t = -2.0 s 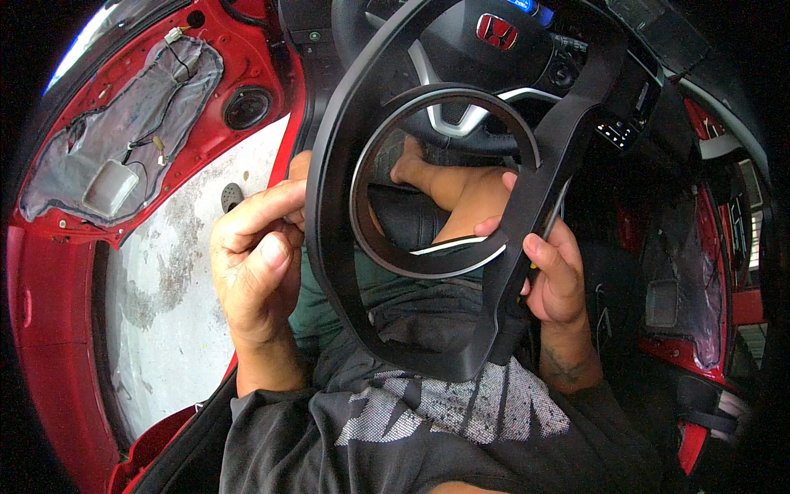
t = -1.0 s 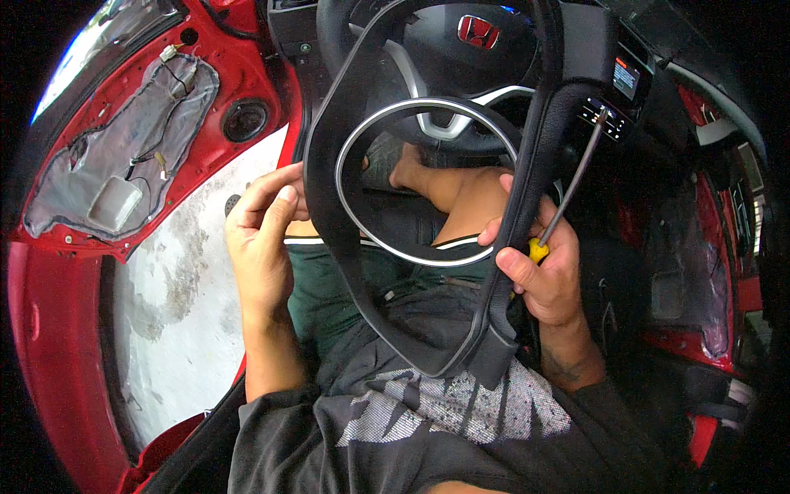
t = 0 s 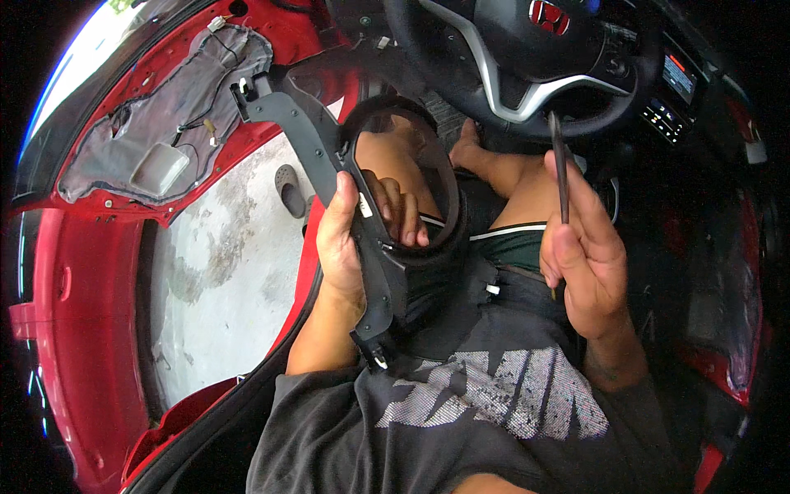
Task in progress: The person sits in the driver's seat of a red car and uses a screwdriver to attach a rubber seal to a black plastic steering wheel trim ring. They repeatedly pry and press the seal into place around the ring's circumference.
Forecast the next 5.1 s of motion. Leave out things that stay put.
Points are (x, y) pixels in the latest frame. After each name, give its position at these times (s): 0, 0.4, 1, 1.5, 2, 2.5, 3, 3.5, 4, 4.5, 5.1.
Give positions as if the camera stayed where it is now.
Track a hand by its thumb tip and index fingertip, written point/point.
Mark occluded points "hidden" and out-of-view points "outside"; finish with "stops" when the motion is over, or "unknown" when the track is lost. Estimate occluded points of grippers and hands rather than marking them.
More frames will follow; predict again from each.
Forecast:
black plastic trim bezel with silver ring: (360, 198) (364, 205) (362, 201) (367, 199) (374, 193) (396, 177) (383, 184) (413, 178) (428, 187) (420, 201) (390, 221)
screwdriver with black and yellow handle: (565, 222) (507, 276) (504, 289) (511, 295) (517, 293) (528, 274) (521, 292) (582, 214) (582, 229) (580, 224) (539, 221)
left hand: (327, 170)/(378, 215) (328, 173)/(386, 207) (320, 181)/(382, 226) (328, 186)/(390, 229) (339, 181)/(396, 226) (423, 214)/(396, 148) (416, 247)/(382, 164) (443, 256)/(385, 160) (454, 257)/(395, 169) (463, 272)/(400, 186) (368, 209)/(377, 180)
right hand: (560, 222)/(539, 170) (508, 286)/(472, 253) (502, 306)/(460, 258) (500, 309)/(464, 263) (502, 307)/(466, 260) (500, 279)/(473, 237) (498, 304)/(471, 258) (542, 249)/(505, 226) (465, 252)/(462, 230) (452, 275)/(465, 253) (525, 235)/(488, 202)

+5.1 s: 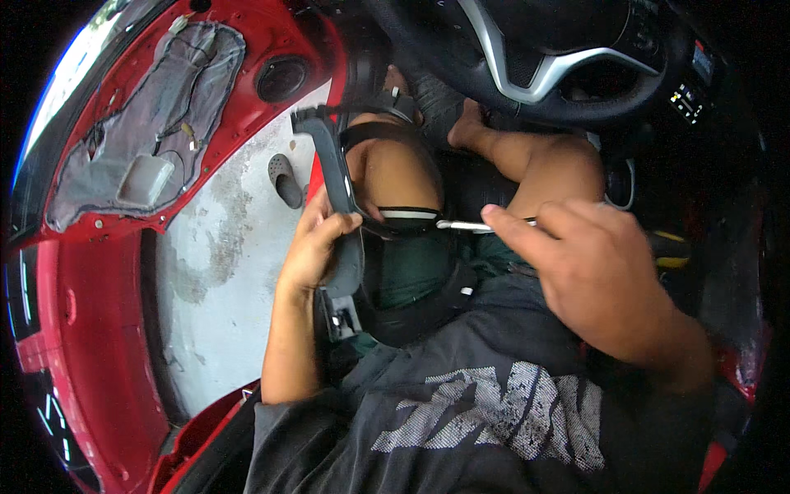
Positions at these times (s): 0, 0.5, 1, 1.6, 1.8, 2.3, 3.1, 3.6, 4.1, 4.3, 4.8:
black plastic trim bezel with silver ring: (385, 228) (376, 214) (372, 213) (375, 216) (375, 215) (373, 218) (369, 222) (366, 216) (372, 214) (384, 212) (386, 212)
screwdriver with black and yellow handle: (562, 235) (512, 218) (503, 221) (501, 248) (501, 252) (494, 249) (491, 244) (456, 220) (432, 237) (435, 235) (446, 192)
left hand: (358, 219)/(366, 181) (345, 227)/(350, 200) (340, 229)/(346, 199) (340, 235)/(351, 207) (347, 230)/(353, 204) (347, 234)/(349, 196) (353, 236)/(349, 189) (345, 232)/(353, 198) (317, 227)/(325, 138) (340, 221)/(357, 204) (348, 249)/(361, 238)
right hand: (545, 250)/(500, 212) (473, 244)/(446, 222) (451, 246)/(430, 224) (448, 259)/(430, 227) (451, 262)/(433, 232) (450, 262)/(432, 234) (467, 266)/(435, 231) (412, 248)/(407, 212) (410, 243)/(405, 238) (408, 241)/(407, 238) (426, 211)/(413, 208)

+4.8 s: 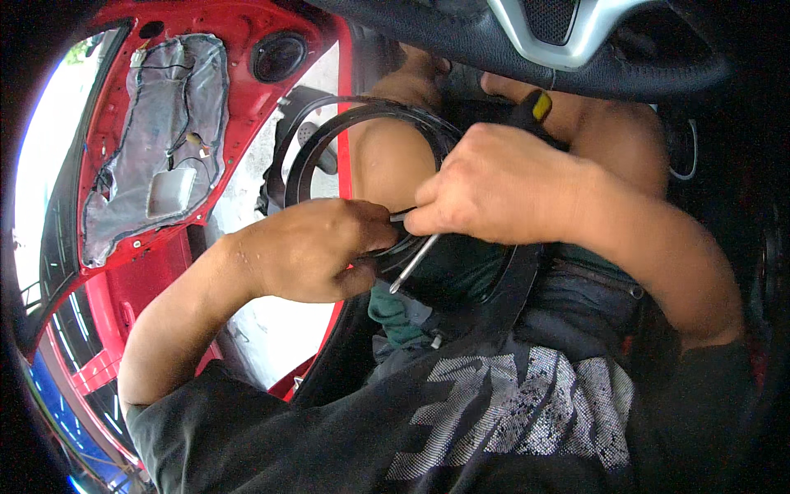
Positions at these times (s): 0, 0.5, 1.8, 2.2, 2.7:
black plastic trim bezel with silver ring: (401, 222) (385, 207) (324, 257) (355, 253) (336, 220)
screwdriver with black and yellow handle: (472, 191) (598, 209) (632, 263) (633, 273) (665, 394)
left hand: (363, 270)/(376, 253) (335, 262)/(337, 251) (203, 273)/(253, 304) (236, 276)/(279, 302) (222, 281)/(279, 297)
right hand: (448, 218)/(432, 214) (577, 221)/(563, 157) (597, 289)/(603, 281) (604, 285)/(602, 271) (639, 423)/(650, 380)

